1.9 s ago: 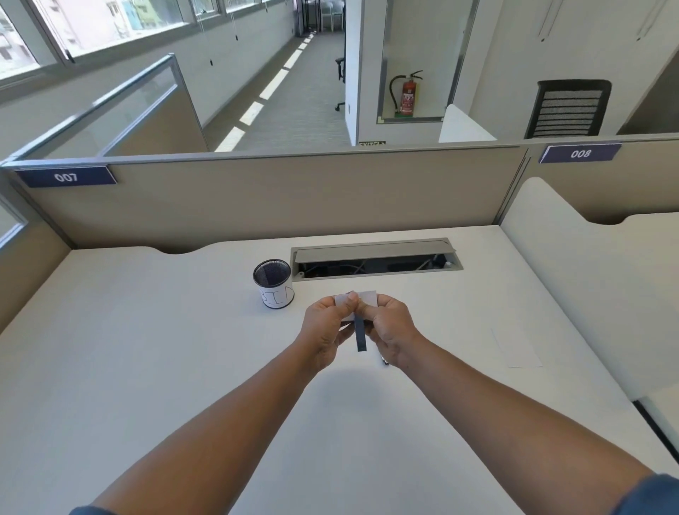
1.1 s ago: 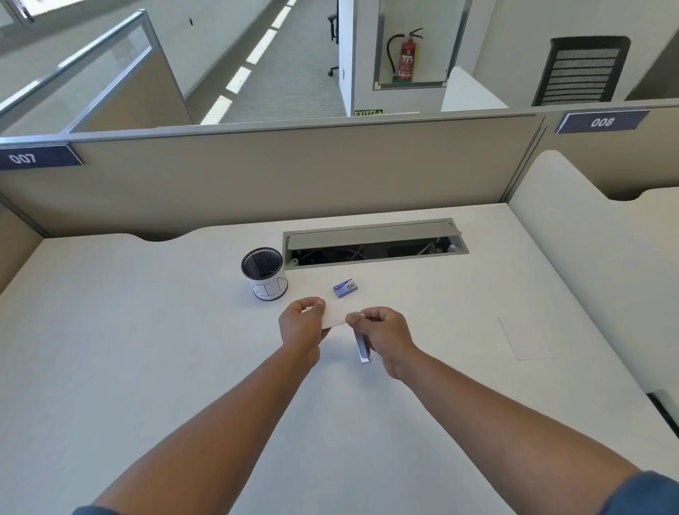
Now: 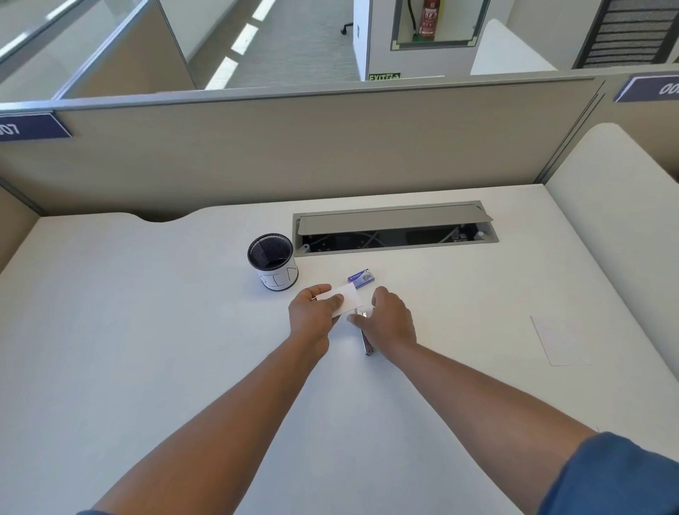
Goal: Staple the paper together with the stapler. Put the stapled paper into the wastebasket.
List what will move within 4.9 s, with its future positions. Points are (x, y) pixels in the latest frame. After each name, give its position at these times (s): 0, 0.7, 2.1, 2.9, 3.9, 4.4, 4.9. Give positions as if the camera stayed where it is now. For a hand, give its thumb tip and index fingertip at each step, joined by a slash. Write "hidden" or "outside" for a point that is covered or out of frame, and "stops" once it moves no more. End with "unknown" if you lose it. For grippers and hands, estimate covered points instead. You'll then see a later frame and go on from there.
small white paper slip: (343, 299) (360, 304) (331, 301) (284, 235) (277, 257) stops
small silver stapler: (405, 344) (405, 344) (405, 344) (405, 344) (405, 344) (402, 329) (404, 317)
left hand: (339, 300)/(329, 289) (342, 328)/(357, 300) (334, 308)/(325, 298) (313, 315)/(307, 310) (321, 314)/(312, 311) (369, 306)/(380, 294) (400, 314)/(397, 311)
right hand: (352, 313)/(375, 308) (377, 297)/(369, 304) (348, 306)/(351, 303) (307, 231)/(299, 231) (359, 257)/(352, 257) (392, 326)/(410, 305) (394, 324)/(410, 305)

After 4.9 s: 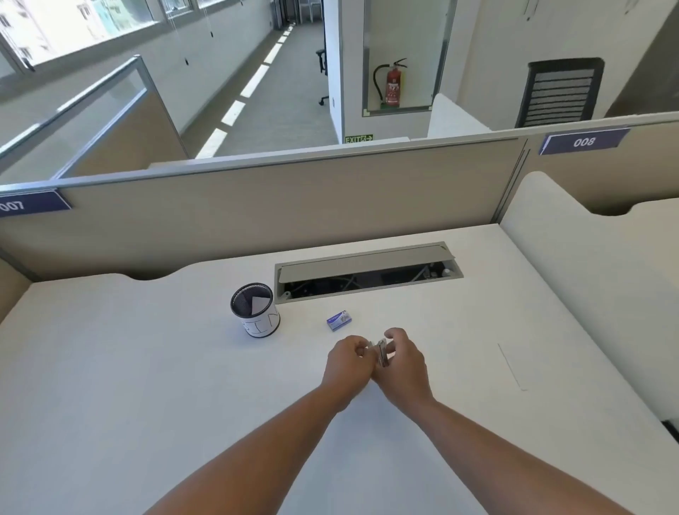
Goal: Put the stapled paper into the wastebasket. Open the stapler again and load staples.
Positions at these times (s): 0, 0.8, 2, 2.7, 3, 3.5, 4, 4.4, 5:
small silver stapler: (381, 354) (366, 381) (348, 378) (383, 384) (382, 372) (377, 371) (376, 376) (379, 378) (383, 374)
left hand: (373, 349)/(371, 347) (376, 372)/(381, 378) (318, 348)/(328, 347) (365, 342)/(370, 337) (369, 323)/(375, 330) (369, 340)/(378, 336) (370, 353)/(378, 327) (375, 337)/(380, 329) (377, 335)/(381, 331)
right hand: (368, 359)/(382, 340) (379, 367)/(373, 362) (380, 390)/(381, 391) (377, 356)/(364, 377) (377, 344)/(364, 359) (372, 349)/(364, 354) (370, 344)/(360, 347) (371, 369)/(364, 355) (385, 368)/(386, 367)

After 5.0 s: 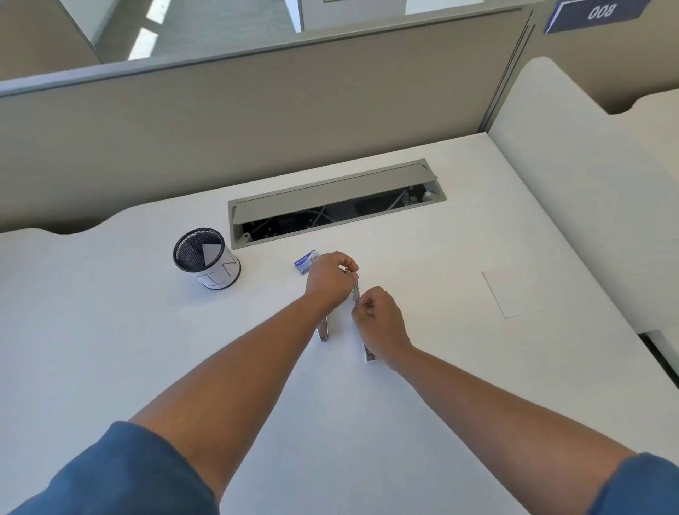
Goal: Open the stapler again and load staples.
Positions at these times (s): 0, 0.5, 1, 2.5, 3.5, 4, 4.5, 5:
left hand: (351, 276)/(356, 272) (346, 279)/(353, 277) (307, 263)/(307, 250) (303, 265)/(301, 251) stops
right hand: (361, 312)/(363, 310) (356, 317)/(356, 310) (353, 299)/(356, 295) (324, 252)/(323, 253) (330, 252)/(327, 244) (324, 262)/(318, 251) (322, 252)/(316, 251) (322, 254)/(318, 250)

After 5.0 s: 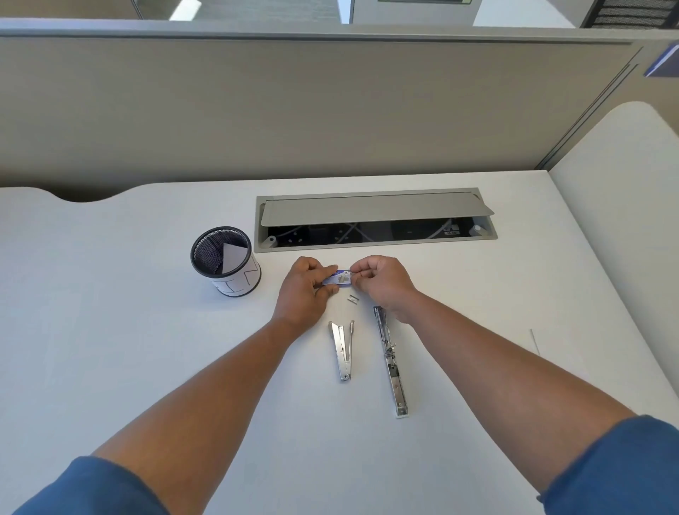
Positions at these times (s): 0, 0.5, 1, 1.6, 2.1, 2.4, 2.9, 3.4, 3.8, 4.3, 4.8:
short strip of staples: (353, 299) (353, 299) hidden hidden hidden hidden (380, 320) (385, 323) hidden hidden hidden
left hand: (332, 286)/(332, 265) (338, 296)/(340, 291) (349, 299)/(357, 301) (372, 318)/(377, 321) (381, 339)/(383, 332) (381, 325)/(389, 320) (374, 325)/(390, 321) (376, 324)/(393, 321) (381, 328)/(394, 319) (384, 329)/(377, 297) (377, 312)/(377, 295)
right hand: (354, 276)/(351, 272) (391, 303)/(382, 290) (394, 356)/(393, 336) (391, 354)/(392, 349) stops

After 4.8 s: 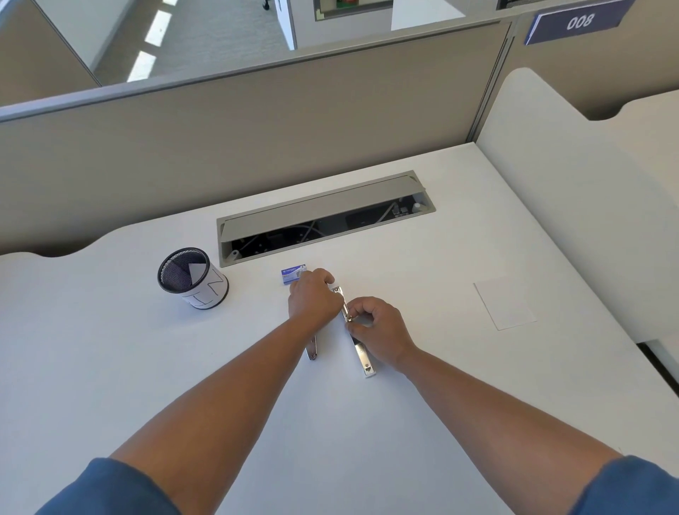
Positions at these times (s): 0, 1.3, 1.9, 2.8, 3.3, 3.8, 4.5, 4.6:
small silver stapler: (353, 331) (351, 332) (338, 317) (312, 368) (327, 397) (327, 404) (323, 387) (322, 385)
left hand: (332, 295)/(332, 281) (329, 293)/(338, 293) (333, 300)/(315, 279) (309, 348)/(293, 338) (334, 390)/(324, 373) (340, 395)/(328, 390) (333, 378)/(329, 377) (334, 376)/(326, 377)
right hand: (353, 327)/(353, 321) (345, 331)/(344, 304) (329, 318)/(340, 284) (313, 315)/(310, 335) (312, 341)/(283, 370) (310, 342)/(296, 381) (311, 343)/(313, 368) (311, 337)/(312, 364)

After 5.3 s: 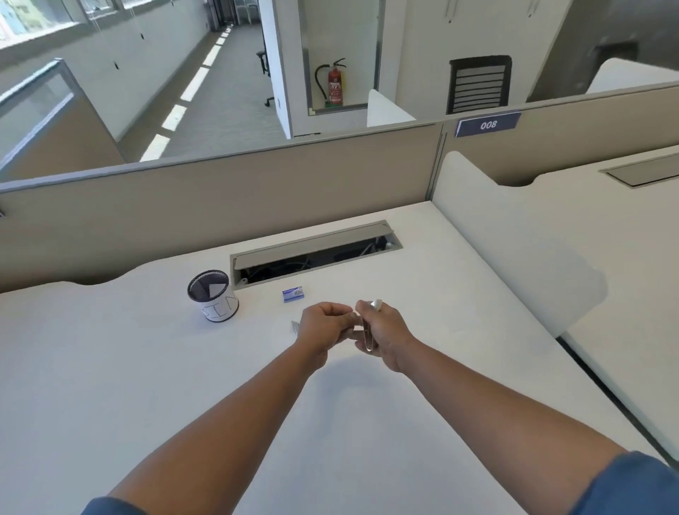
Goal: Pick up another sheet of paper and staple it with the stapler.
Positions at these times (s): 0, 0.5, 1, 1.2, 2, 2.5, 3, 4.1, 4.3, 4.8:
small silver stapler: (369, 327) (476, 317) (477, 321) (479, 318) (394, 302) (348, 315) (345, 329) (345, 307) stops
small white paper sheet: (457, 314) (457, 314) (460, 307) (460, 309) (364, 312) (305, 330) (299, 327) stops
left hand: (355, 318)/(351, 317) (434, 316)/(424, 306) (464, 323)/(445, 300) (456, 321)/(448, 308) (364, 320)/(349, 289) (288, 321)/(299, 318) (288, 327)/(278, 304) (287, 313)/(279, 307) stops
right hand: (356, 305)/(354, 312) (472, 329)/(470, 321) (473, 326)/(474, 320) (475, 326)/(476, 324) (371, 306)/(377, 294) (325, 322)/(333, 313) (320, 306)/(325, 309) (310, 325)/(317, 302) (311, 328)/(317, 302) (313, 333)/(317, 305)

